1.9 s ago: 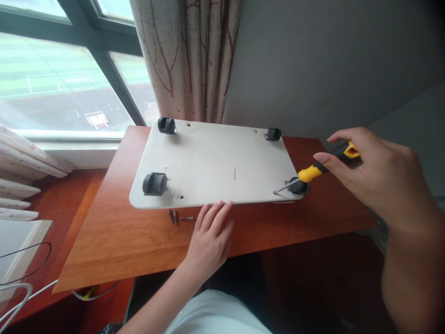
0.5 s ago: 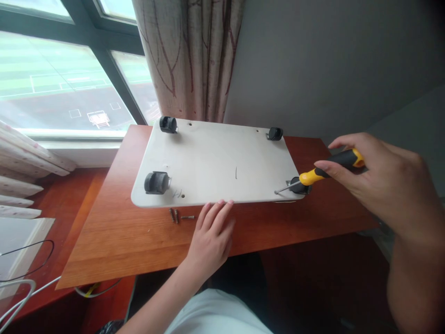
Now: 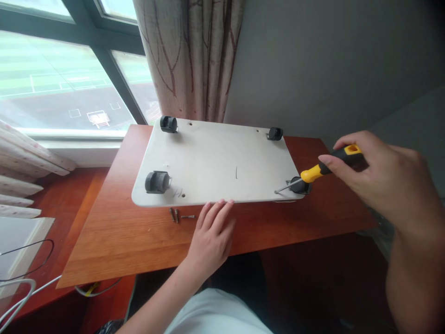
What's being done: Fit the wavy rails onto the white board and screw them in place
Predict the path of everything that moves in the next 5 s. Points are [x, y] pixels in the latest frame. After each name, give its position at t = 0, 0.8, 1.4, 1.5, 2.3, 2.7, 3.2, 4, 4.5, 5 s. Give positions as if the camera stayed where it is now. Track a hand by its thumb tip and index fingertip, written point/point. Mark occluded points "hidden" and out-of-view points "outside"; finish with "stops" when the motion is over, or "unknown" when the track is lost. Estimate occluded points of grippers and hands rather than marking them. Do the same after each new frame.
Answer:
yellow and black screwdriver: [317, 171] [312, 175] [317, 178] [324, 174] [295, 192] [298, 193] [304, 192] [313, 156] [303, 82] [291, 86]
metal screw: [188, 217] [188, 217] [201, 219] [204, 219] [228, 222] [230, 221] [235, 211] [243, 186] [265, 125] [262, 123]
left hand: [228, 230]/[236, 223] [228, 231]/[236, 223] [188, 223]/[194, 220] [187, 220]/[191, 218] [224, 224]/[228, 223] [226, 223]/[231, 222] [231, 214]/[235, 212] [243, 187]/[244, 187] [262, 126]/[264, 127] [260, 125]/[260, 124]
right hand: [323, 161]/[337, 150] [318, 170]/[322, 157] [332, 168]/[330, 159] [343, 163]/[339, 155] [328, 172]/[323, 170] [327, 175]/[324, 170] [325, 188]/[334, 171] [345, 138]/[345, 126] [310, 52]/[312, 46] [291, 64]/[297, 59]

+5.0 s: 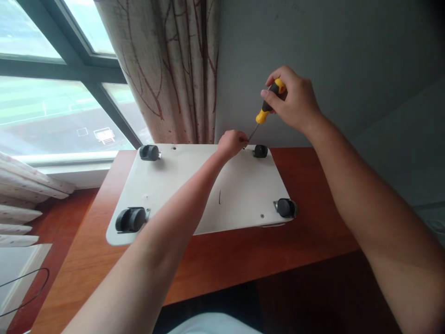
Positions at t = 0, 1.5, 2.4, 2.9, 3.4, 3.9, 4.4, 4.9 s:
yellow and black screwdriver: [265, 111] [255, 123] stops
left hand: [245, 144]/[246, 143] [207, 235]/[214, 226] stops
right hand: [260, 93]/[267, 87] [250, 105]/[258, 103] [254, 106]/[259, 104] [255, 110]/[253, 102] [253, 109]/[252, 99] [253, 107]/[256, 99] [253, 106]/[258, 104] [252, 107]/[259, 104]

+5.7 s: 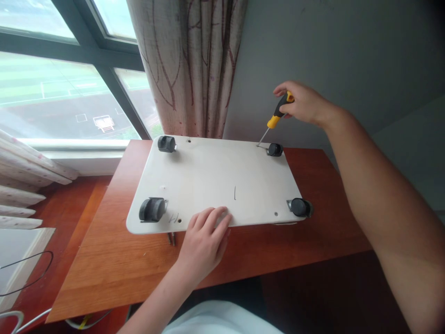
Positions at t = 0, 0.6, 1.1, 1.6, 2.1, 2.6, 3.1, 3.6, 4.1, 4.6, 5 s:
yellow and black screwdriver: [275, 120] [275, 120] [277, 120] [292, 183] [190, 299] [112, 269] [111, 266] [84, 274] [67, 273] [91, 226] [115, 211]
metal screw: [173, 238] [173, 238] [173, 238] [173, 238] [173, 238] [173, 238] [174, 235] [176, 231] [178, 222] [181, 226] [184, 225]
left hand: [223, 229]/[232, 218] [223, 230]/[231, 218] [223, 231]/[232, 219] [205, 261]/[218, 253] [187, 299]/[188, 273] [125, 278]/[107, 258] [125, 268]/[108, 251] [99, 275]/[70, 259] [94, 274]/[44, 261] [121, 230]/[85, 215] [139, 219]/[111, 209]
right hand: [279, 108]/[273, 94] [283, 101]/[281, 106] [275, 98]/[284, 99] [320, 171]/[316, 168] [170, 323]/[174, 292] [180, 250]/[184, 242] [187, 247]/[182, 244] [180, 238]/[173, 234] [182, 224]/[174, 223] [202, 234]/[191, 225] [230, 248]/[222, 241]

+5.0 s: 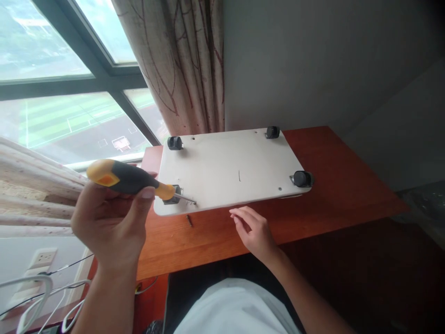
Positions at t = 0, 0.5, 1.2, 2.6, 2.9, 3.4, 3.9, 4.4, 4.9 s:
yellow and black screwdriver: [141, 183] [142, 183] [155, 173] [157, 173] [158, 173] [163, 172] [164, 175] [167, 176] [163, 176]
left hand: [158, 189]/[138, 181] [158, 188]/[140, 182] [174, 182]/[133, 151] [172, 178]/[130, 150] [168, 179]/[130, 149] [180, 179]/[144, 144] [176, 175]/[139, 150] [183, 182]/[146, 145] [176, 180]/[145, 147]
right hand: [238, 219]/[229, 214] [240, 221]/[232, 215] [235, 210]/[223, 206] [228, 223]/[217, 206] stops

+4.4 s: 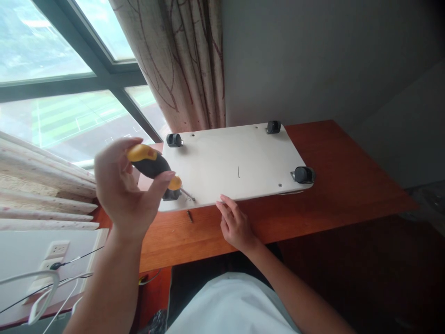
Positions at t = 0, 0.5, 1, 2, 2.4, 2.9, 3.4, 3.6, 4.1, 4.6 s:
left hand: [177, 178]/[136, 141] [170, 176]/[136, 143] [168, 170]/[136, 143] [175, 178]/[141, 141] [175, 174]/[148, 146] [168, 177]/[141, 147] [173, 175]/[147, 150] [162, 174]/[139, 142] [167, 180]/[140, 147] [168, 175]/[136, 153]

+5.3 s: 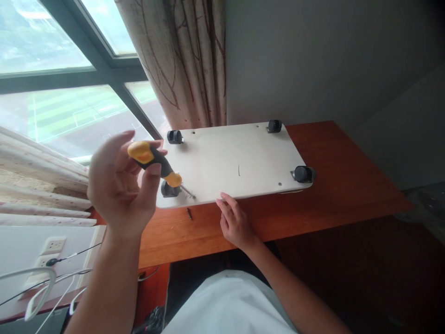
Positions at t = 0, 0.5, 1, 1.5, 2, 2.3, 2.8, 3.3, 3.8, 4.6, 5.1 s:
yellow and black screwdriver: [161, 167] [156, 170] [159, 170] [165, 172] [166, 167] [169, 167] [166, 168] [166, 166] [139, 146] [131, 96] [135, 80]
metal screw: [190, 213] [190, 213] [190, 213] [190, 213] [190, 213] [190, 213] [190, 213] [190, 213] [182, 212] [177, 175] [187, 127]
left hand: [165, 169]/[138, 139] [149, 167]/[139, 142] [163, 171]/[138, 138] [182, 180]/[152, 145] [185, 178]/[150, 141] [177, 173]/[155, 140] [177, 173]/[154, 142] [180, 178]/[158, 139] [151, 151]/[107, 109] [136, 93]/[96, 56] [132, 70]/[107, 36]
right hand: [226, 215]/[218, 200] [226, 215]/[218, 200] [226, 216]/[218, 200] [226, 215]/[217, 200] [226, 215]/[218, 200] [226, 215]/[218, 200] [226, 215]/[218, 200] [208, 226]/[201, 216] [184, 220]/[183, 218] [209, 188]/[204, 184] [194, 130]/[188, 125]

